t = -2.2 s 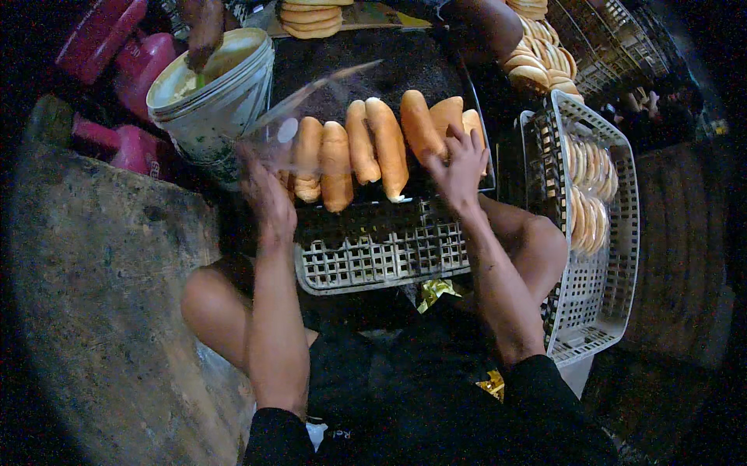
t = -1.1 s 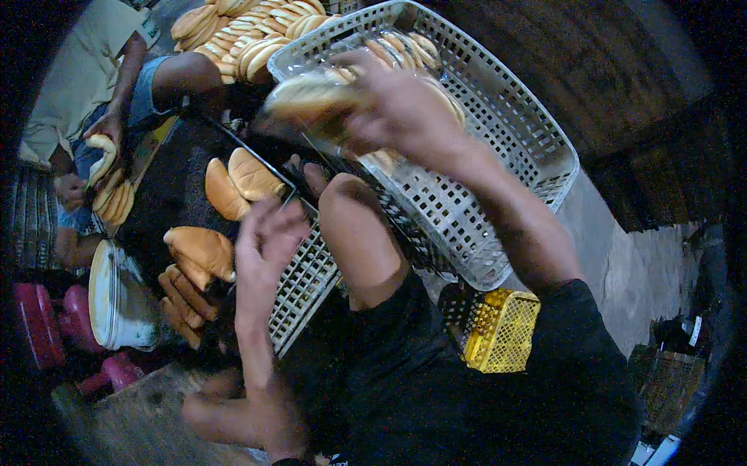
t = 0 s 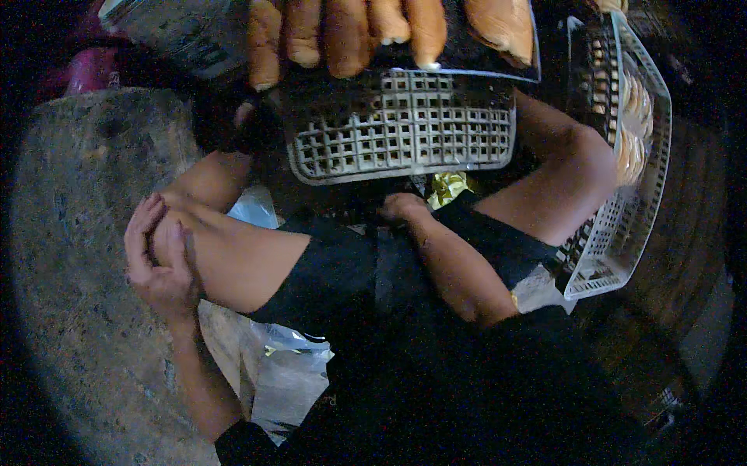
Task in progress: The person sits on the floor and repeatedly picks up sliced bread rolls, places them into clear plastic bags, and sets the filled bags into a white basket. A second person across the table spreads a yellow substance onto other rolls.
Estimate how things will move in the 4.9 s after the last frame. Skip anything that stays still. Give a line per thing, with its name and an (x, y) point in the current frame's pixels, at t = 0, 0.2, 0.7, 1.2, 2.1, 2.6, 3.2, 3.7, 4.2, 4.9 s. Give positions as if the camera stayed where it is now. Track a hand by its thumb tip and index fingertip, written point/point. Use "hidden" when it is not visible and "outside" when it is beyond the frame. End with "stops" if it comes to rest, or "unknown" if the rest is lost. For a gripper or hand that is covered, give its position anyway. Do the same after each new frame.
filled bread roll: hidden hidden outside outside outside outside outside outside (587, 90) (586, 50)
clear plastic bag: hidden hidden hidden hidden (517, 85) (499, 107) (498, 74) (353, 13) outside (604, 68)
left hand: (175, 222)/(159, 203) (145, 236)/(148, 213) (250, 203)/(248, 208) (279, 226)/(275, 225) (430, 181)/(400, 148) (487, 113)/(475, 99) (399, 63)/(428, 52) (252, 4)/(268, 6) outside (584, 45)/(566, 24)
right hand: (371, 196)/(384, 188) (374, 183)/(384, 172) (368, 222)/(367, 209) (371, 222)/(376, 203) (492, 95)/(506, 58) (632, 165)/(634, 142) (571, 134)/(535, 103) (488, 22)/(503, 5) (634, 92)/(616, 52) (634, 158)/(683, 126)

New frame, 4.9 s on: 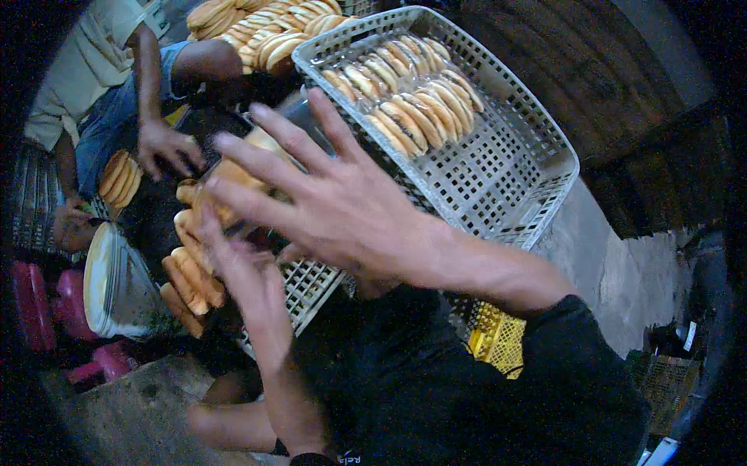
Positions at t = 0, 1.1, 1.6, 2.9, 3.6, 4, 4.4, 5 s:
filled bread roll: (205, 205) (205, 205) (205, 205) (205, 205) (207, 231) (196, 229) (452, 150) hidden
clear plastic bag: hidden hidden hidden (188, 267) (186, 251) (195, 236) (450, 149) hidden
left hand: (203, 222)/(214, 196) (223, 316)/(229, 328) (238, 313)/(244, 322) (150, 299)/(160, 290) (144, 315)/(151, 267) (168, 278)/(174, 245) (272, 233)/(291, 274) (184, 387)/(199, 383)
right hand: (273, 219)/(231, 169) (375, 143)/(375, 138) (377, 126)/(381, 133) (227, 231)/(230, 205) (231, 183)/(227, 164) (229, 267)/(195, 246) (474, 171)/(479, 137) (259, 251)/(267, 242)

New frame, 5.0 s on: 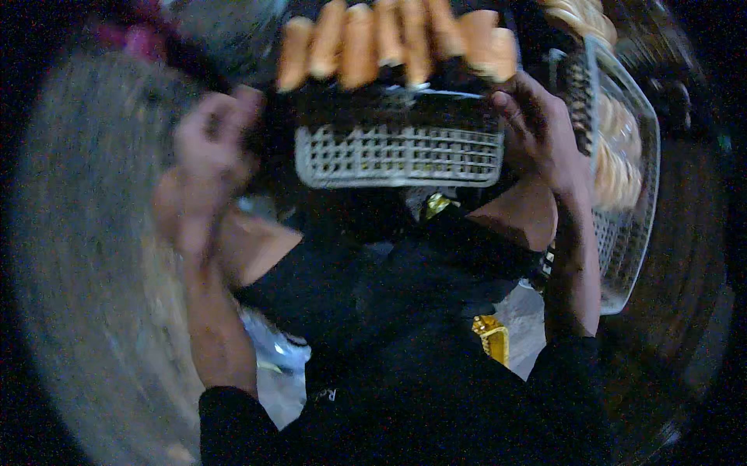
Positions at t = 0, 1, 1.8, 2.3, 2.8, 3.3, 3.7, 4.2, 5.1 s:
pack of clear plastic bags: hidden hidden (194, 239) (223, 234) (233, 229) (223, 239) (224, 236) (245, 221) (246, 228)
left hand: (242, 105)/(249, 122) (283, 314)/(270, 303) (346, 274)/(274, 228) (222, 236)/(218, 237) (196, 230)/(188, 234) (203, 241)/(191, 243) (214, 236)/(204, 241) (228, 230)/(217, 232) (247, 240)/(234, 244)
right hand: (502, 102)/(501, 103) (378, 163)/(388, 151) (396, 192)/(396, 175) (406, 188)/(401, 172) (413, 204)/(412, 182) (400, 200)/(404, 179) (410, 194)/(415, 171) (424, 185)/(424, 169) (429, 176)/(432, 155)

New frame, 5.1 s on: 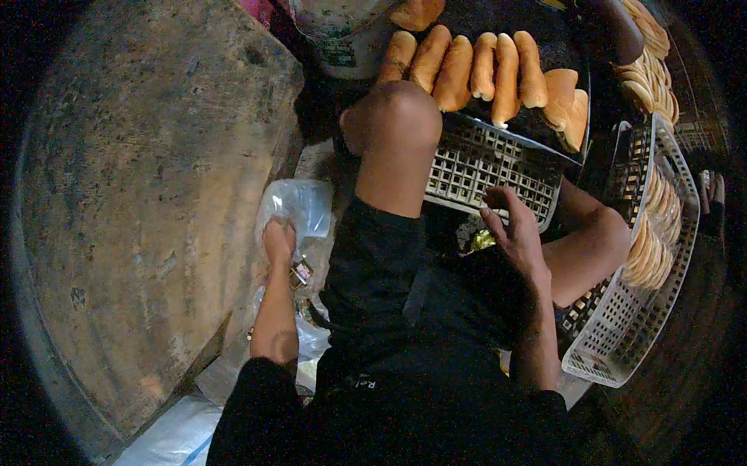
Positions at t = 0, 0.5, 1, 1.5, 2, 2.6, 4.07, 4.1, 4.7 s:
pack of clear plastic bags: (298, 210) (288, 210) (316, 137) (461, 165) (470, 174) (450, 172) (473, 173) (476, 174) (461, 165)
left hand: (295, 221)/(281, 220) (266, 216)/(254, 212) (108, 263)/(106, 178) (392, 134)/(417, 134) (439, 151)/(440, 158) (404, 150)/(409, 154) (453, 154)/(450, 142) (454, 155)/(443, 140) (442, 178)/(423, 156)
right hand: (486, 212)/(493, 193) (497, 209)/(505, 190) (569, 190)/(522, 113) (534, 190)/(543, 193) (530, 177)/(538, 187) (512, 171)/(520, 181) (590, 220)/(535, 187) (567, 210)/(531, 190) (507, 187)/(526, 183)

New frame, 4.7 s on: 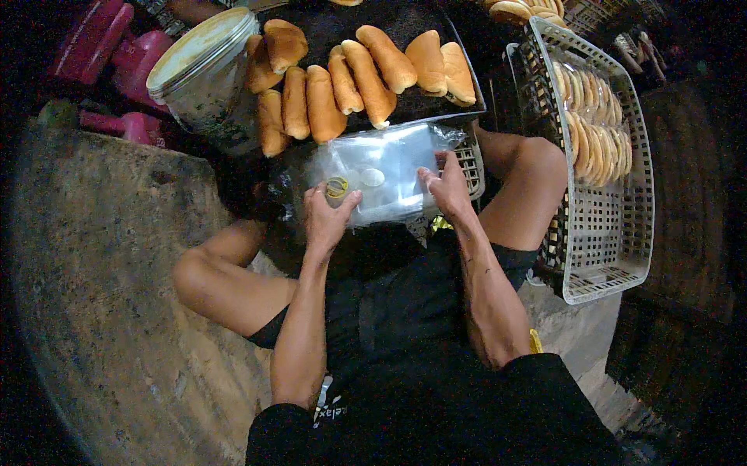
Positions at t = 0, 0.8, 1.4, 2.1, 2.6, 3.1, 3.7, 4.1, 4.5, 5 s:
pack of clear plastic bags: (379, 175) (378, 182) (383, 174) (397, 174) (392, 174) (392, 174) (392, 174) (392, 174) (399, 174) (382, 178)
filled bread roll: (386, 58) (386, 58) (386, 58) (386, 58) (386, 58) (396, 53) (386, 69) (397, 34) (605, 195) hidden
clear plastic bag: hidden hidden hidden (422, 112) (370, 94) (297, 63) (376, 74) (400, 35) (601, 195) hidden
left hand: (362, 198)/(339, 187) (327, 173)/(330, 169) (354, 181)/(304, 158) (407, 162)/(331, 109) (318, 80)/(337, 81) (235, 81)/(253, 81) (296, 88)/(316, 71) (352, 51)/(362, 37) (412, 186)/(381, 181) (386, 135)/(374, 160)
right hand: (426, 172)/(442, 158) (421, 155)/(436, 158) (464, 124)/(470, 130) (461, 117)/(460, 113) (431, 119)/(435, 108) (410, 85)/(421, 59) (441, 74)/(433, 55) (428, 80)/(449, 12) (598, 206)/(614, 196) (423, 117)/(422, 115)

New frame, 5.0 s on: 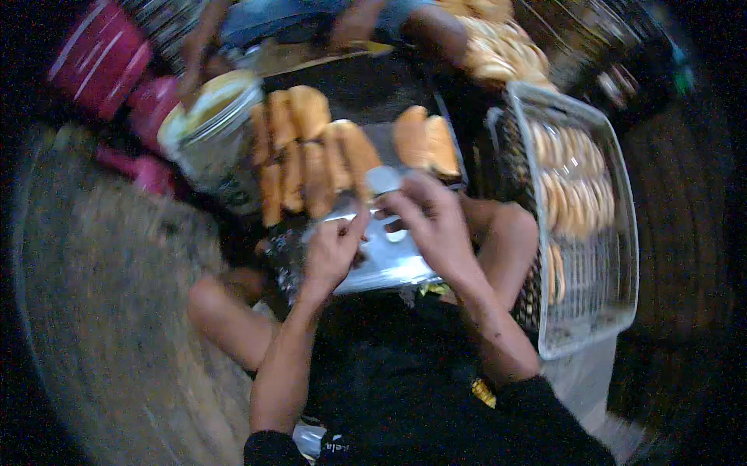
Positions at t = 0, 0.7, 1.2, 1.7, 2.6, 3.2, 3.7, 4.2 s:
filled bread roll: (356, 157) (356, 157) (356, 157) (409, 148) (314, 166) (360, 144) (360, 144) (369, 156)
clear plastic bag: (368, 169) (261, 87) (330, 135) (278, 155) (330, 125) (317, 179) (342, 174) (284, 171)
left hand: (364, 215)/(355, 235) (291, 118)/(259, 98) (248, 132)/(264, 129) (209, 178)/(230, 175) (261, 190)/(263, 168) (238, 178)/(261, 179) (281, 153)/(290, 161) (222, 187)/(246, 176)
right hand: (391, 202)/(392, 198) (335, 123)/(340, 102) (395, 150)/(402, 132) (456, 136)/(460, 125) (362, 173)/(356, 154) (378, 167)/(356, 178) (405, 169)/(395, 187) (392, 152)/(409, 142)

